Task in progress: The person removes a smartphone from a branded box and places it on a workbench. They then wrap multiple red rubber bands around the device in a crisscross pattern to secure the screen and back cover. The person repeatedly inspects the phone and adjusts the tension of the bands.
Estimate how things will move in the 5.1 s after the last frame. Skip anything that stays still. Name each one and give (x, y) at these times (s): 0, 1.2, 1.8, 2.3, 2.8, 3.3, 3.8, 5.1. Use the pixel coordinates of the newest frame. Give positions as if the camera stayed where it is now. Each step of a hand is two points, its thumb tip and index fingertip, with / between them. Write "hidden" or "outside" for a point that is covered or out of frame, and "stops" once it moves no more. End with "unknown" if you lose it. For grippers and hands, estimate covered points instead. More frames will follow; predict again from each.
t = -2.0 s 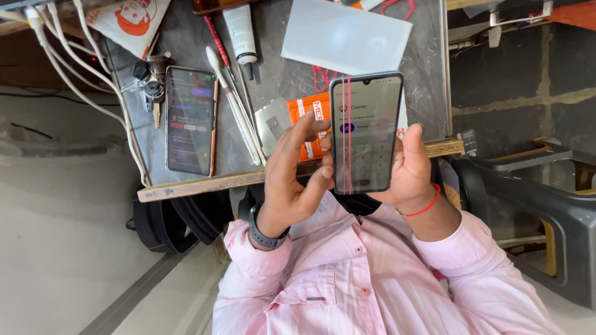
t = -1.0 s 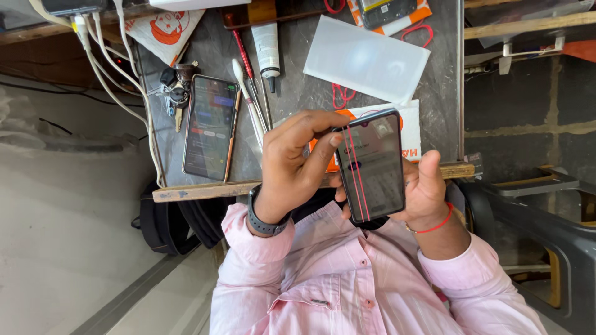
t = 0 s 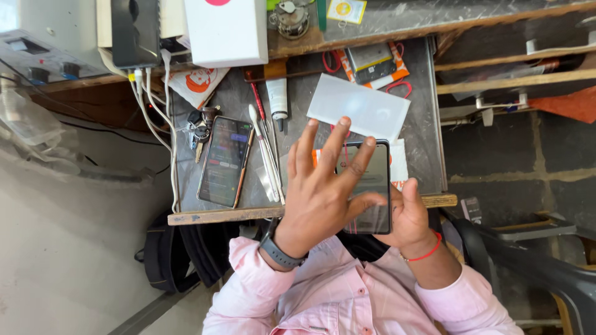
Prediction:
blue smartphone: (369, 186) (369, 185) (370, 185) (370, 186) (369, 187) (369, 187) (368, 185) (425, 168)
left hand: (383, 201)/(371, 145) (373, 199)/(357, 164) (385, 211)/(371, 178) (382, 209)/(371, 169) (381, 200)/(366, 157) (388, 204)/(380, 171) (368, 198)/(355, 173) (348, 140)/(343, 139)
right hand: (416, 178)/(361, 166) (420, 178)/(360, 169) (420, 182)/(361, 168) (420, 182)/(362, 166) (419, 183)/(364, 167) (420, 183)/(366, 165) (418, 182)/(360, 173) (441, 161)/(427, 145)

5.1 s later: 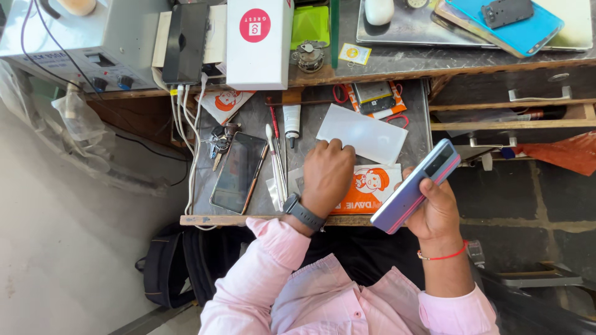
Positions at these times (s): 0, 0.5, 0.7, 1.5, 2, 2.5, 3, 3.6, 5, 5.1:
blue smartphone: (415, 186) (408, 188) (400, 192) (388, 223) (372, 238) (424, 219) (372, 242) (398, 231) (371, 251) (370, 252)
red rubber band: hidden (347, 247) (344, 245) (329, 237) (319, 230) (350, 246) (355, 230) (385, 238) (353, 256) (353, 258)
left hand: (349, 161)/(345, 160) (338, 243)/(339, 246) (331, 330)/outside (293, 327)/(295, 327) (329, 243)/(318, 182) (358, 274)/(352, 235) (367, 254)/(354, 214) (365, 272)/(351, 242) (355, 243)/(359, 227) (353, 244)/(365, 228)
right hand: (428, 180)/(417, 167) (412, 182)/(405, 162) (399, 184)/(396, 158) (378, 217)/(379, 199) (363, 238)/(360, 223) (424, 223)/(425, 206) (359, 251)/(361, 235) (394, 232)/(400, 218) (356, 255)/(362, 244) (357, 253)/(363, 244)

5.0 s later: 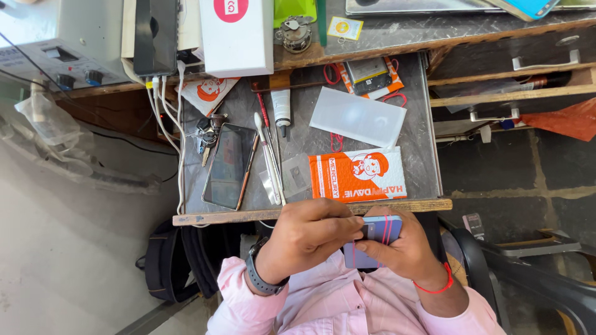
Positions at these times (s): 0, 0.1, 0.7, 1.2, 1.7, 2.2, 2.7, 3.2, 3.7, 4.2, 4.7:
blue smartphone: (372, 241) (372, 242) (372, 242) (372, 240) (404, 220) (417, 207) (410, 210) (400, 232) (396, 230) (387, 228) (400, 207)
red rubber band: (355, 249) (355, 250) (355, 249) (356, 243) (389, 221) (404, 206) (396, 210) (390, 217) (384, 224) (378, 231) (385, 203)
red rubber band: (336, 142) (336, 142) (336, 142) (336, 142) (336, 142) (334, 143) (332, 148) (366, 196) (371, 197) (343, 194) (392, 208)
left hand: (358, 237)/(361, 221) (355, 238)/(367, 221) (358, 238)/(364, 215) (361, 232)/(348, 214) (331, 162)/(323, 157) (326, 141)/(323, 140) (329, 155)/(324, 151) (362, 190)/(360, 187) (360, 198)/(356, 196) (343, 203)/(352, 182) (381, 242)/(364, 197)
right hand: (358, 246)/(363, 234) (358, 244)/(364, 234) (356, 242)/(356, 226) (357, 240)/(354, 224) (396, 208)/(397, 191) (419, 190)/(417, 173) (404, 195)/(403, 174) (408, 221)/(384, 199) (402, 214)/(372, 187) (389, 217)/(375, 199) (416, 196)/(406, 185)

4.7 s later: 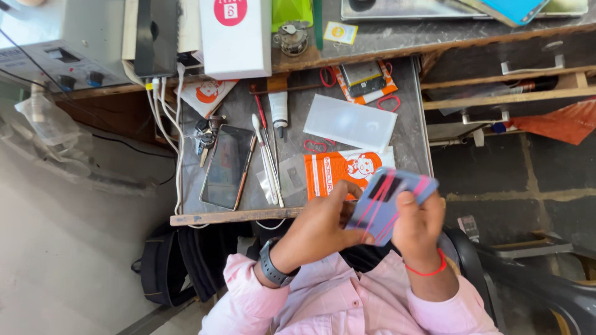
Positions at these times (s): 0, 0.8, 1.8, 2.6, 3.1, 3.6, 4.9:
blue smartphone: (389, 207) (389, 203) (398, 191) (383, 199) (390, 203) (377, 215) (362, 226)
red rubber band: (374, 203) (375, 197) (386, 185) (370, 192) (374, 198) (363, 214) (350, 226)
red rubber band: (380, 207) (385, 200) (394, 189) (379, 195) (385, 201) (371, 215) (355, 228)
left hand: (371, 241)/(354, 197) (367, 225)/(358, 199) (363, 237)/(358, 201) (369, 213)/(356, 190) (359, 221)/(359, 194) (351, 214)/(354, 184) (336, 201)/(346, 184)
right hand: (404, 195)/(395, 185) (409, 190)/(400, 172) (428, 171)/(412, 154) (406, 187)/(393, 169) (413, 199)/(401, 184) (398, 193)/(382, 177) (376, 204)/(365, 188)

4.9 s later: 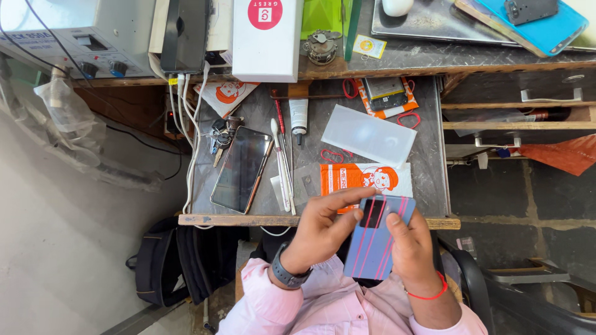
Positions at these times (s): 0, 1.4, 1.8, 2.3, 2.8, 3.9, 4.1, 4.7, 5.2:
left hand: (356, 209)/(368, 193) (362, 205)/(372, 192) (359, 206)/(367, 194) (356, 208)/(368, 194) (358, 211)/(366, 195) (353, 205)/(350, 204) (350, 203)/(345, 205) (357, 205)/(352, 202) (345, 209)/(341, 211)

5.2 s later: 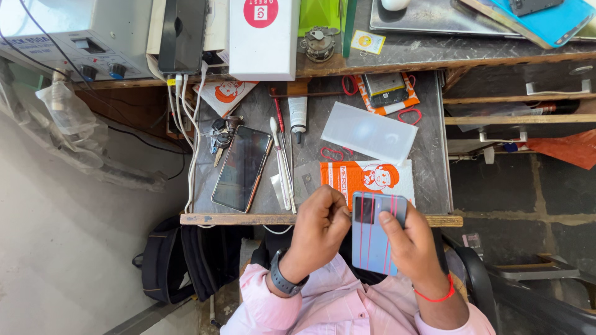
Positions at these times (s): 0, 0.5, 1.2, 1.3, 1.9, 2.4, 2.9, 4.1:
blue smartphone: (379, 233) (380, 232) (379, 233) (384, 231) (388, 236) (381, 243) (386, 240) (419, 219)
red rubber band: (361, 232) (363, 231) (363, 232) (368, 230) (372, 237) (378, 240) (383, 243) (404, 213)
red rubber band: (371, 233) (373, 232) (373, 233) (377, 231) (381, 237) (387, 238) (391, 239) (413, 218)
left hand: (343, 209)/(339, 211) (351, 206)/(350, 201) (340, 212)/(341, 214) (338, 215)/(338, 216) (359, 214)/(360, 194) (354, 218)/(351, 220) (347, 222)/(356, 208) (395, 262)/(396, 240)
right hand: (382, 211)/(374, 204) (384, 213)/(377, 206) (382, 212)/(377, 208) (389, 210)/(381, 203) (398, 214)/(385, 203) (386, 230)/(377, 221) (398, 220)/(387, 196) (457, 204)/(438, 180)

